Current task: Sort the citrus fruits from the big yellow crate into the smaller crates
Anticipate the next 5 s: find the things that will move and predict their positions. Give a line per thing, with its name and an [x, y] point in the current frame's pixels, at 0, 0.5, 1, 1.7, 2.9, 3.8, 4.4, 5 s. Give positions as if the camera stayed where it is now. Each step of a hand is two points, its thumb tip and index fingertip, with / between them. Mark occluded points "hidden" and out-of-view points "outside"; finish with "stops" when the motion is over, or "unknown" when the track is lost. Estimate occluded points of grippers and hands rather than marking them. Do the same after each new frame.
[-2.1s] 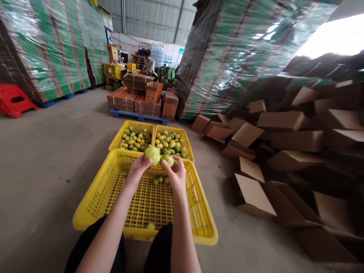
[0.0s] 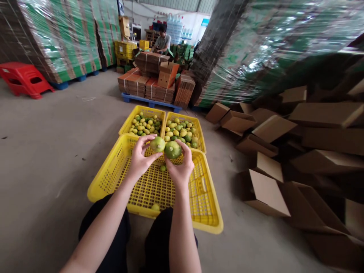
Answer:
small yellow-green citrus fruit: [158, 144] [161, 148] [158, 153] [163, 146] [163, 150] [161, 142] [161, 146] [161, 150]
left hand: [163, 153]/[153, 139] [166, 158]/[160, 142] [155, 141]/[164, 154] [164, 153]/[159, 140] [160, 144]/[161, 154] [156, 143]/[157, 137] [159, 144]/[162, 143] [159, 143]/[163, 150]
right hand: [167, 155]/[176, 141] [171, 155]/[182, 142] [180, 148]/[175, 149] [172, 155]/[186, 142] [182, 145]/[176, 150] [176, 150]/[182, 143] [175, 148]/[173, 145] [181, 145]/[172, 150]

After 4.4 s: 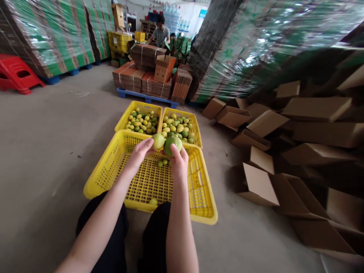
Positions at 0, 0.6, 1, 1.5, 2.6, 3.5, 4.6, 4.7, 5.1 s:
large green citrus fruit: [172, 146] [171, 149] [176, 144] [169, 142] [168, 155] [166, 146] [184, 156] [185, 157] [171, 161]
small yellow-green citrus fruit: [158, 142] [158, 146] [156, 141] [154, 138] [141, 142] [145, 143] [137, 173] hidden hidden
left hand: [155, 139]/[159, 139] [155, 139]/[160, 145] [161, 150]/[152, 135] [151, 141]/[151, 130] [134, 131]/[142, 134] [141, 132]/[150, 133] [128, 122]/[136, 129] unknown
right hand: [172, 143]/[170, 140] [178, 141]/[168, 145] [169, 146]/[179, 138] [165, 148]/[174, 138] [176, 142]/[168, 143] [174, 147]/[170, 141] [191, 156]/[189, 152] [191, 158]/[189, 154] [176, 161]/[172, 158]

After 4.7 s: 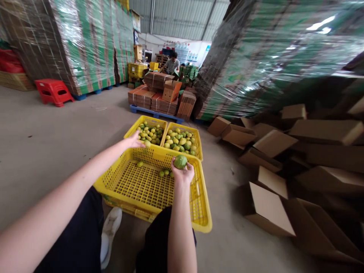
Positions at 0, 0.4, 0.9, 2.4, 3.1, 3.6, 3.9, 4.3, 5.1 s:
large green citrus fruit: [180, 162] [167, 161] [171, 159] hidden hidden hidden hidden hidden hidden
yellowish citrus fruit: [140, 164] [140, 164] [140, 164] [140, 164] [139, 165] [156, 131] [163, 140] [162, 149] [156, 142]
light green citrus fruit: [162, 174] [162, 174] [162, 174] [162, 174] [158, 174] [169, 143] [177, 145] [174, 152] [166, 146]
right hand: [185, 162]/[184, 159] [171, 161]/[168, 159] [170, 158]/[168, 158] [166, 180]/[166, 179] [154, 172]/[158, 172] [164, 140]/[169, 141] [176, 139]/[178, 150] [179, 143]/[169, 151] [170, 141]/[166, 143]

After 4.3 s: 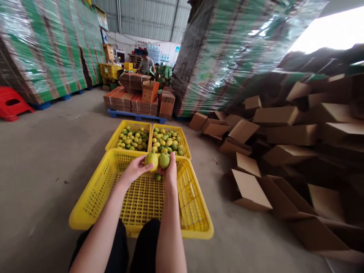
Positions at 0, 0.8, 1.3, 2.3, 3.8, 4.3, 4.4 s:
yellowish citrus fruit: [151, 162] [143, 153] [140, 159] [150, 157] [156, 155] stops
light green citrus fruit: [164, 160] [155, 156] [159, 158] hidden [139, 150] [146, 151] [145, 151]
left hand: [156, 163]/[155, 155] [145, 155]/[143, 150] [137, 151]/[145, 153] [146, 151]/[149, 151] [140, 149]/[135, 147] [145, 154]/[141, 146] [141, 151]/[140, 148]
right hand: [169, 150]/[159, 160] [159, 150]/[154, 152] [163, 150]/[155, 157] [147, 151]/[149, 149] [158, 150]/[159, 149] [159, 154]/[162, 146] [160, 153]/[161, 148]

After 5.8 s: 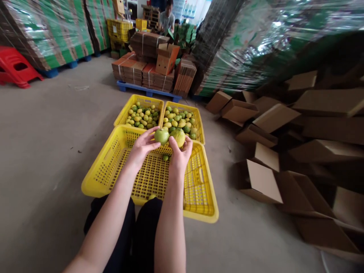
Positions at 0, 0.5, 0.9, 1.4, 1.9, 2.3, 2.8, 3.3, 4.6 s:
yellowish citrus fruit: [177, 138] [164, 140] [166, 145] [191, 191] [205, 233] [181, 207] hidden hidden hidden
light green citrus fruit: [162, 136] [150, 139] [149, 139] hidden hidden hidden hidden hidden hidden
large pale yellow-green citrus fruit: [180, 171] [180, 171] [180, 171] [180, 171] [180, 171] [180, 171] [180, 171] [180, 171] [124, 179]
left hand: [161, 143]/[159, 128] [148, 130]/[151, 132] [146, 128]/[154, 132] [137, 163]/[138, 163] [136, 132]/[135, 133] [112, 178]/[112, 181] [112, 176]/[114, 180] [111, 176]/[113, 175] [129, 169]/[131, 168]
right hand: [171, 137]/[181, 136] [170, 137]/[167, 135] [171, 134]/[166, 135] [191, 180]/[191, 180] [205, 219]/[199, 216] [173, 191]/[174, 194] [182, 164]/[182, 165] [177, 178]/[178, 174] [156, 191]/[154, 186]

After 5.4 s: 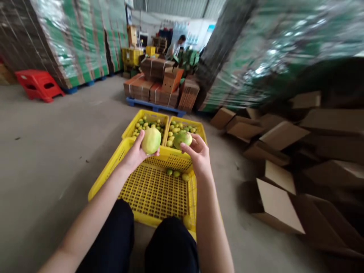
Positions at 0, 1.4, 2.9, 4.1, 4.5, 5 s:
large pale yellow-green citrus fruit: [151, 141] [154, 154] [164, 163] [178, 156] [180, 157] [175, 159]
green citrus fruit with pale patch: [183, 140] [172, 156] [166, 154] [164, 157] [165, 160] [160, 157]
left hand: [146, 128]/[159, 138] [165, 165]/[154, 147] [160, 155]/[168, 149] [165, 169]/[164, 148] [167, 170]/[165, 152] [164, 167]/[158, 153]
right hand: [180, 143]/[185, 137] [165, 162]/[178, 150] [167, 152]/[157, 150] [184, 156]/[179, 153] [182, 156]/[182, 152] [168, 160]/[178, 151]

